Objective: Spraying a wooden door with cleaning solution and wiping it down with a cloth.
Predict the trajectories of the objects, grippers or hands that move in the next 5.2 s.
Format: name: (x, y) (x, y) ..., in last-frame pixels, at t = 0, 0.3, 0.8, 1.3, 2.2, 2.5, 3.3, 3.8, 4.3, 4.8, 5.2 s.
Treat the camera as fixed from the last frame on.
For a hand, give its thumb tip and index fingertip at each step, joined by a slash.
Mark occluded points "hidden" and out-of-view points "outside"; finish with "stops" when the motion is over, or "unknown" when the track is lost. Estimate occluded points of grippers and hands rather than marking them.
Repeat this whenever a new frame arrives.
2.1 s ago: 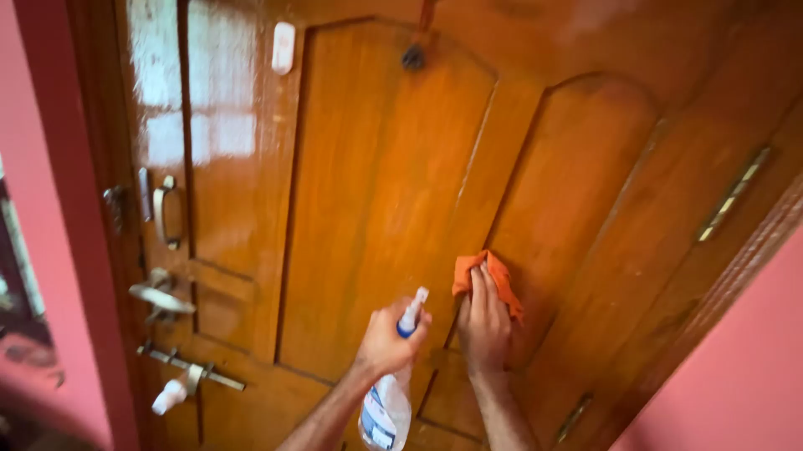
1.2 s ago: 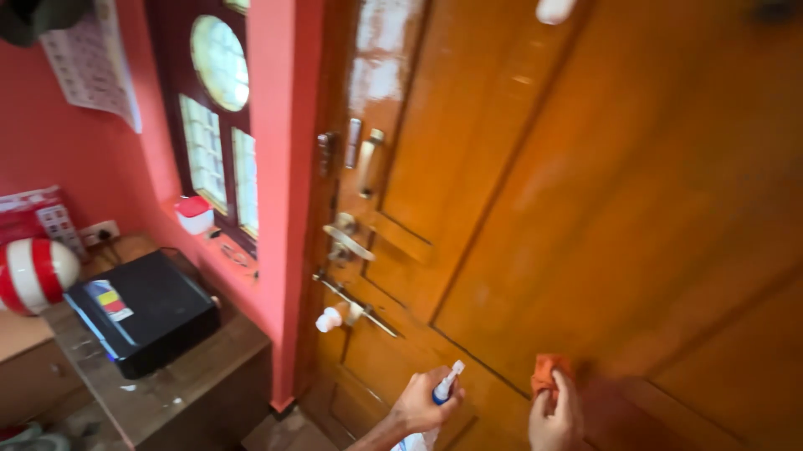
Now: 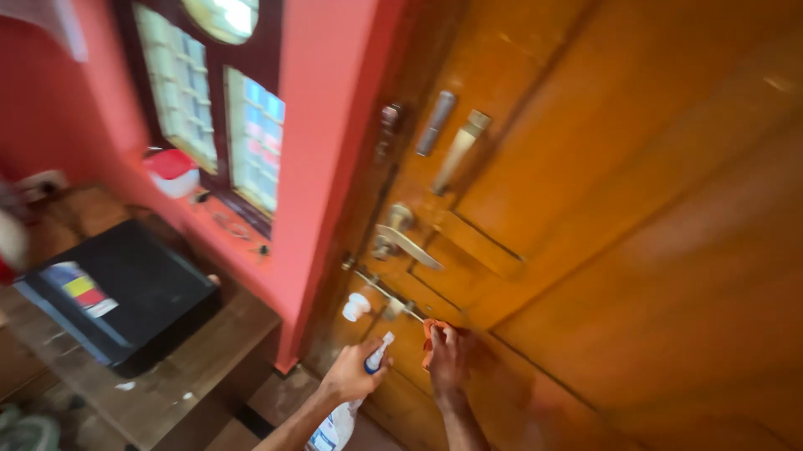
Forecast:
clear spray bottle: (345, 408) (419, 416) outside outside outside outside outside outside outside (542, 441) (466, 417)
orange cloth: (432, 338) (510, 353) (576, 423) outside outside outside outside outside outside outside (646, 357)
left hand: (389, 361)/(382, 357) (472, 381)/(469, 370) (560, 436)/(553, 423) outside outside outside (663, 436)/(652, 426) (689, 442)/(675, 429) (674, 435)/(663, 425) (614, 421)/(611, 405) (533, 366)/(524, 350)
right hand: (432, 338)/(437, 326) (514, 366)/(520, 352) (576, 423)/(583, 406) outside outside outside outside outside outside outside (593, 341)/(593, 309)

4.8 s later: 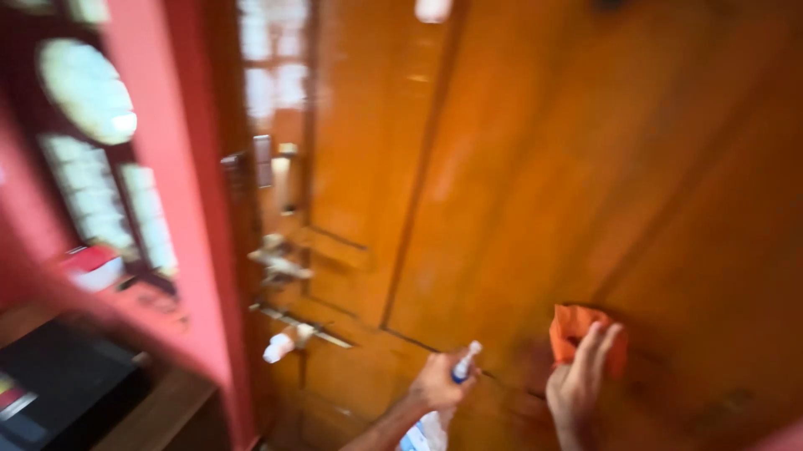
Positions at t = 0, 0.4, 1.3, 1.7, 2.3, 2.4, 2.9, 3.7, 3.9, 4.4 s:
clear spray bottle: (433, 421) (356, 424) (302, 439) (305, 440) (331, 438) (348, 438) (390, 436) (412, 389) (393, 384) (374, 327)
orange cloth: (585, 336) (484, 315) (434, 232) (387, 331) (412, 365) (435, 371) (497, 395) (478, 342) (461, 354) (450, 324)
left hand: (476, 373)/(474, 363) (394, 352)/(387, 346) (329, 363)/(322, 363) (333, 369)/(326, 369) (361, 372)/(354, 370) (379, 371)/(371, 368) (428, 375)/(422, 370) (473, 326)/(455, 304) (457, 319)/(448, 309) (447, 256)/(441, 251)
right hand: (575, 360)/(598, 323) (450, 322)/(434, 295) (447, 233)/(434, 224) (402, 345)/(391, 317) (431, 375)/(420, 354) (452, 382)/(440, 361) (519, 397)/(521, 379) (519, 317)/(494, 310) (510, 323)/(481, 318) (462, 311)/(458, 295)

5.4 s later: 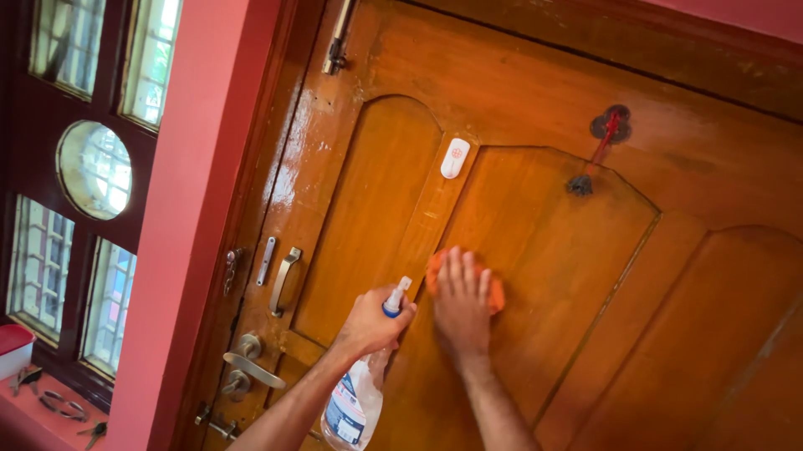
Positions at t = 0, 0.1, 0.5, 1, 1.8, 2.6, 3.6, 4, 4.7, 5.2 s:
clear spray bottle: (359, 388) (357, 389) (361, 409) outside outside outside outside outside outside outside
orange cloth: (464, 281) (454, 303) (520, 351) (510, 352) outside outside (534, 421) (551, 282) (408, 408) outside
left hand: (414, 305)/(405, 312) (414, 307)/(406, 315) (418, 329)/(411, 332) (405, 363)/(395, 366) (368, 416)/(359, 418) outside (410, 411)/(404, 410) (377, 376)/(371, 374) (346, 413)/(340, 420) outside
right hand: (441, 288)/(450, 256) (431, 315)/(436, 282) (514, 364)/(501, 333) (503, 357)/(505, 327) outside outside (572, 430)/(548, 399) (533, 289)/(556, 267) (401, 424)/(399, 392) outside

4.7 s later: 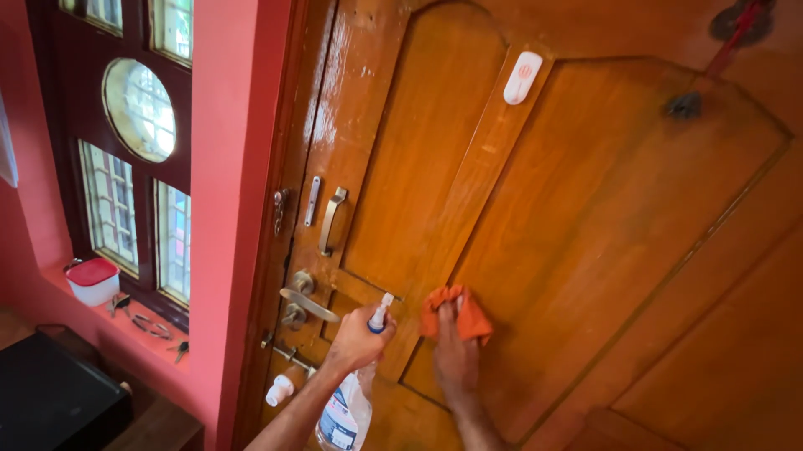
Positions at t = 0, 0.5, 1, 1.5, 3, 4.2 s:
clear spray bottle: (350, 397) (350, 427) outside outside outside outside
orange cloth: (457, 314) (431, 392) outside outside outside outside
left hand: (394, 321)/(389, 326) (396, 355)/(390, 355) (443, 419)/(438, 415) outside outside outside
right hand: (449, 329)/(447, 301) (424, 411)/(418, 384) outside outside outside outside

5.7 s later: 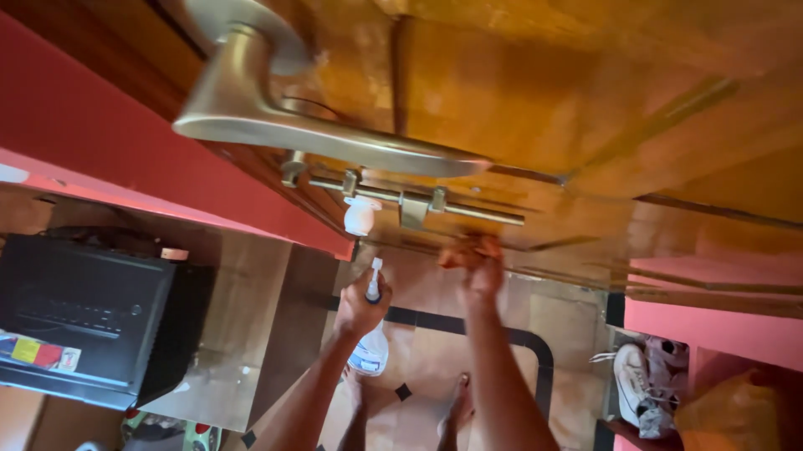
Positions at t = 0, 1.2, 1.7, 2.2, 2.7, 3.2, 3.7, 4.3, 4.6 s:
clear spray bottle: (370, 341) (357, 365) (381, 378) (403, 374) (377, 367) (337, 377) (347, 395) (335, 397) (295, 400)
orange cloth: (468, 253) (421, 256) (472, 281) (527, 283) (478, 264) (403, 255) (458, 277) (511, 239) (391, 221)
left hand: (386, 286)/(381, 280) (371, 312)/(364, 311) (399, 320)/(388, 320) (422, 318)/(414, 317) (394, 316)/(385, 317) (354, 321)/(345, 321) (366, 330)/(357, 328) (358, 324)/(347, 321) (316, 327)/(306, 324)
right hand: (496, 252)/(488, 246) (422, 254)/(424, 238) (504, 287)/(483, 272) (525, 279)/(551, 276) (474, 259)/(475, 249) (411, 253)/(418, 240) (481, 286)/(477, 257) (483, 226)/(514, 231) (388, 214)/(416, 204)

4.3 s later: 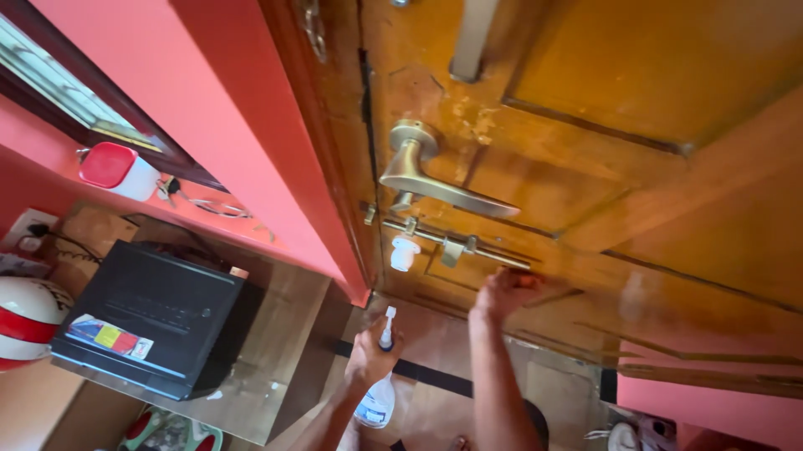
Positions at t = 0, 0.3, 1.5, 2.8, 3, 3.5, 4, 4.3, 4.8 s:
clear spray bottle: (378, 390) (344, 390) (489, 374) (592, 433) (608, 430) (606, 412) (603, 400) (590, 400) (593, 406)
orange cloth: (522, 281) (432, 256) (676, 341) (766, 358) outside (657, 315) (686, 345) (607, 316) (660, 348)
left hand: (401, 333)/(392, 330) (366, 332)/(358, 329) (523, 325)/(516, 319) (621, 377)/(610, 368) (636, 373)/(627, 365) (621, 356)/(611, 358) (612, 349)/(603, 351) (599, 351)/(592, 351) (604, 355)/(594, 355)
right hand: (501, 269)/(525, 274) (431, 250)/(453, 244) (705, 333)/(704, 328) (776, 367)/(779, 357) outside (667, 321)/(685, 321) (616, 321)/(625, 315) (602, 315)/(609, 305) (668, 345)/(678, 346)

